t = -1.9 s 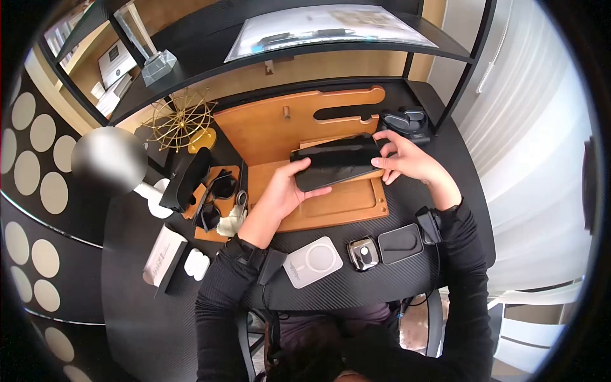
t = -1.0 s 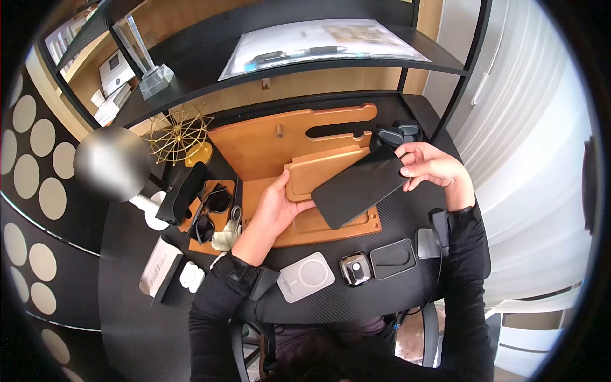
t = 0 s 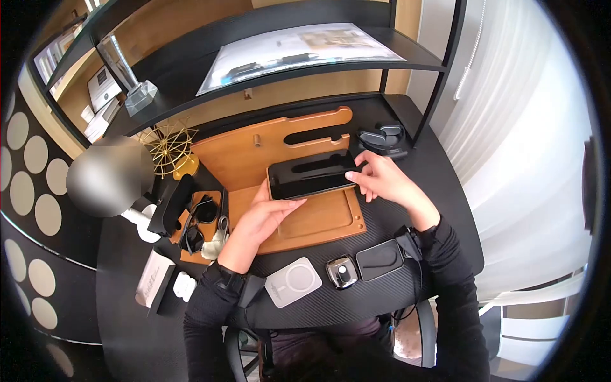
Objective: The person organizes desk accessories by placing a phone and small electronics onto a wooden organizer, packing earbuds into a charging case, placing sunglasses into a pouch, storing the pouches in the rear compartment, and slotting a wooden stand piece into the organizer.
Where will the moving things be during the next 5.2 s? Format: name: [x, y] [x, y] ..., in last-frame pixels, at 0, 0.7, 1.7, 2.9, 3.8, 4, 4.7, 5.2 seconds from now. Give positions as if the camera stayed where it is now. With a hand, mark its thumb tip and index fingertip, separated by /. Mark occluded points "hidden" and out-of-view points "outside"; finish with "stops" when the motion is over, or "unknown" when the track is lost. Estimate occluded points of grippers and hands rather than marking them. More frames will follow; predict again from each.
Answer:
black wristwatch: [383, 139] [372, 107] [349, 132] stops
gray tin lid: [414, 242] [414, 242] [414, 239] [312, 203] [323, 197] stops
shiny black and chrome gadget: [342, 272] [342, 272] [342, 272] [342, 272] [342, 272] [339, 269] [343, 217] [335, 216]
white magnetic power bank: [293, 282] [293, 282] [302, 278] [297, 280] [294, 283] [295, 280] [306, 227] [299, 227]
left hand: [293, 204]/[287, 171] [292, 212]/[301, 205] [298, 303]/[302, 259] [292, 303]/[299, 268] [292, 306]/[283, 269] [292, 304]/[283, 268] [302, 249]/[294, 217] [294, 349]/[306, 328]
right hand: [351, 173]/[358, 171] [377, 138]/[376, 124] [417, 258]/[413, 222] [334, 212]/[331, 207] [333, 276]/[341, 250] [336, 286]/[336, 256] [349, 235]/[352, 205] [345, 291]/[345, 268]

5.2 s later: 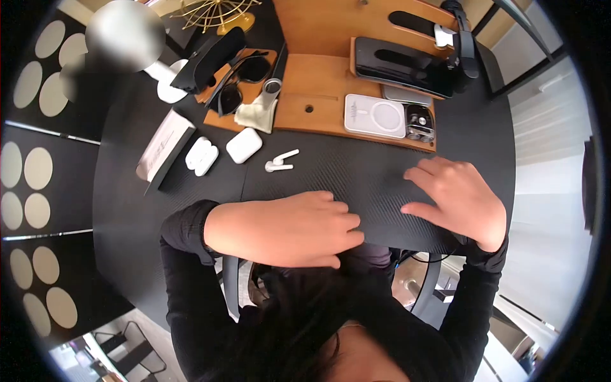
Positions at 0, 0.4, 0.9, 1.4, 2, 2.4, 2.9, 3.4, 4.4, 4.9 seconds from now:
white earbud charging case: [243, 145] [244, 144] [264, 145] [270, 137] [269, 143] [273, 139] [266, 139] [260, 155] [266, 168] [261, 151]
white earbud: [277, 167] [277, 167] [277, 167] [274, 168] [270, 169] [268, 169] [270, 173] [270, 186] [280, 198] [279, 179]
left hand: [331, 267]/[353, 243] [233, 159]/[227, 137] [264, 164]/[254, 135] [264, 144]/[262, 121] [262, 148]/[266, 132] [251, 146]/[262, 132] [253, 151]/[260, 127] [243, 147]/[255, 142] [253, 161]/[270, 141] [242, 147]/[272, 131]
right hand: [411, 210]/[420, 183] [346, 191]/[344, 173] [300, 163]/[298, 160] [287, 196]/[289, 192] [286, 181]/[290, 176] [273, 183]/[267, 170] [276, 187]/[271, 176] [277, 203]/[271, 191] [288, 200]/[293, 196] [286, 187]/[281, 177]

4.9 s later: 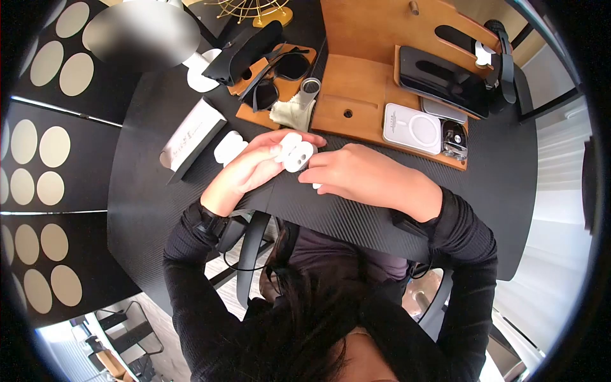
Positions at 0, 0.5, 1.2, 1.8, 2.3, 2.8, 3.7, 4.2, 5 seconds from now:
white earbud charging case: [296, 153] [299, 153] [300, 154] [303, 151] [304, 153] [300, 147] [365, 171] [364, 109] [370, 112]
white earbud charging case: [230, 149] [230, 149] [230, 149] [230, 149] [230, 149] [230, 149] [240, 150] [290, 158] [359, 101]
white earbud: hidden [303, 161] [304, 162] [311, 143] [311, 147] hidden hidden hidden hidden
white earbud: [317, 185] [319, 155] [316, 160] [329, 139] [330, 138] hidden hidden hidden hidden
left hand: [281, 149]/[311, 134] [286, 157]/[307, 136] [282, 150]/[305, 135] [291, 155]/[306, 133] [289, 151]/[308, 135] [284, 149]/[310, 135] [238, 166]/[238, 136] [288, 176]/[296, 139] [359, 124]/[355, 87]
right hand: [320, 193]/[316, 183] [304, 174]/[301, 158] [310, 172]/[301, 157] [316, 152]/[315, 135] [318, 151]/[319, 135] [313, 178]/[302, 165] [375, 177]/[373, 162] [362, 119]/[378, 105] [374, 131]/[381, 123]

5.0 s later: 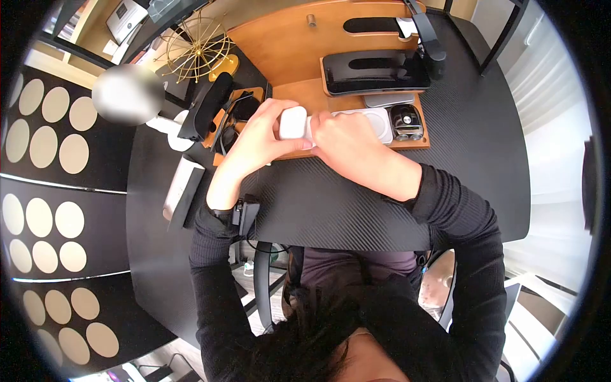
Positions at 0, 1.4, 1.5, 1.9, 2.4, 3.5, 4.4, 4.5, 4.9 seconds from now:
white earbud charging case: [309, 128] hidden hidden [348, 102] stops
white earbud charging case: [293, 123] [303, 116] [305, 107] [327, 99] [345, 103] [340, 101] stops
left hand: [304, 142]/[293, 110] [299, 142]/[296, 104] [302, 131]/[297, 97] [326, 111]/[320, 81] [340, 111]/[333, 86] [352, 109]/[340, 77] [340, 110]/[329, 82] [334, 113]/[323, 82] [340, 115]/[331, 79]
right hand: [322, 143]/[326, 134] [347, 228]/[350, 202] [352, 227]/[350, 204] [349, 218]/[343, 201] [363, 190]/[371, 177] [406, 128]/[405, 93] [402, 128]/[404, 94] [404, 126]/[405, 94] [400, 133]/[402, 100]

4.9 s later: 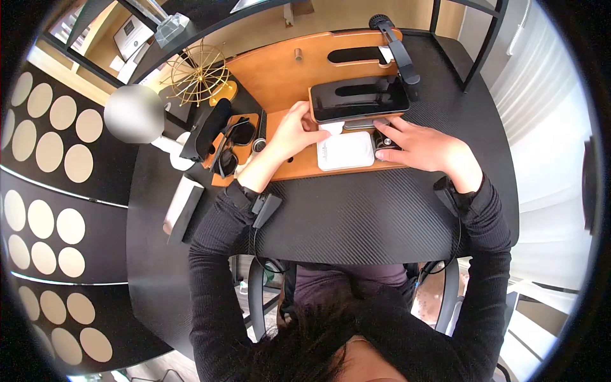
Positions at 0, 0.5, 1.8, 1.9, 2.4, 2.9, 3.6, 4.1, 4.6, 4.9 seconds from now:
black sunglasses: [233, 146] [233, 146] [238, 187] [241, 186] [197, 94] [200, 136] hidden hidden hidden hidden
cream cleaning cloth: [254, 176] [254, 176] hidden hidden [186, 137] hidden hidden hidden hidden hidden
black leather glasses pouch: [207, 131] [208, 128] [184, 141] [189, 156] [185, 152] [200, 148] [210, 148] [203, 152] [223, 164] [216, 161]
left hand: [327, 139]/[320, 106] [202, 142]/[192, 128] [193, 157]/[168, 136] [198, 175]/[177, 149] [202, 171]/[164, 160] [209, 180]/[177, 171] [213, 177]/[205, 156] [206, 182]/[215, 167] [222, 191]/[218, 166] [238, 191]/[199, 161]
right hand: [381, 153]/[384, 123] [359, 201]/[352, 172] [251, 185]/[244, 172] [257, 175]/[246, 170] [192, 131]/[182, 119] [222, 141]/[220, 127] [211, 167]/[197, 145] [214, 207]/[195, 187] [227, 193]/[225, 179] [220, 173]/[229, 167]

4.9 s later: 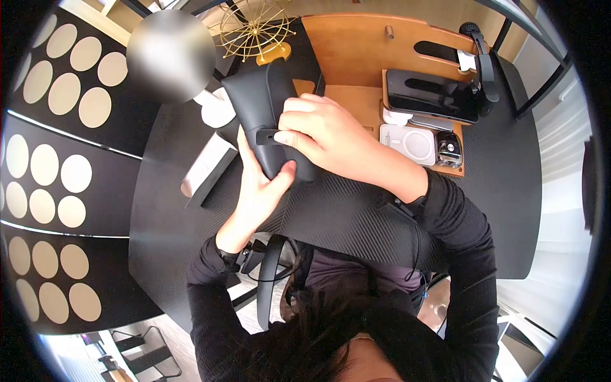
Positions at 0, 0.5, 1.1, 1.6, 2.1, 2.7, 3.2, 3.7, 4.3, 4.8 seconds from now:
black leather glasses pouch: [270, 124] [263, 130] [278, 137] [345, 64] [339, 59] [332, 43] [331, 41] [344, 30] stops
flat gray and white pouch: [209, 167] [209, 167] [209, 167] [211, 166] [205, 146] [360, 78] [360, 79] [359, 68] stops
slotted wooden stand board: [304, 88] [304, 88] [304, 88] [304, 88] [304, 88] [304, 88] [304, 88] [304, 88] [281, 99] [354, 106]
small notched wooden stand piece: [261, 117] [261, 117] [261, 117] [261, 117] [261, 117] [260, 108] [260, 101] [286, 141] [324, 198] [320, 176]
left hand: [290, 164]/[247, 120] [265, 156]/[242, 119] [263, 153]/[260, 125] [216, 174]/[200, 141] [218, 170]/[204, 135] [298, 112]/[286, 82] [270, 115]/[266, 96] [293, 133]/[282, 103] [274, 137]/[255, 84] [323, 125]/[326, 114]
right hand: [280, 140]/[290, 136] [272, 144]/[283, 139] [283, 141]/[284, 89] [354, 55]/[347, 26] [358, 46]/[349, 32] [358, 70]/[344, 39] [351, 73]/[348, 39] [334, 140]/[323, 117] [351, 197]/[349, 185] [357, 183]/[354, 178]

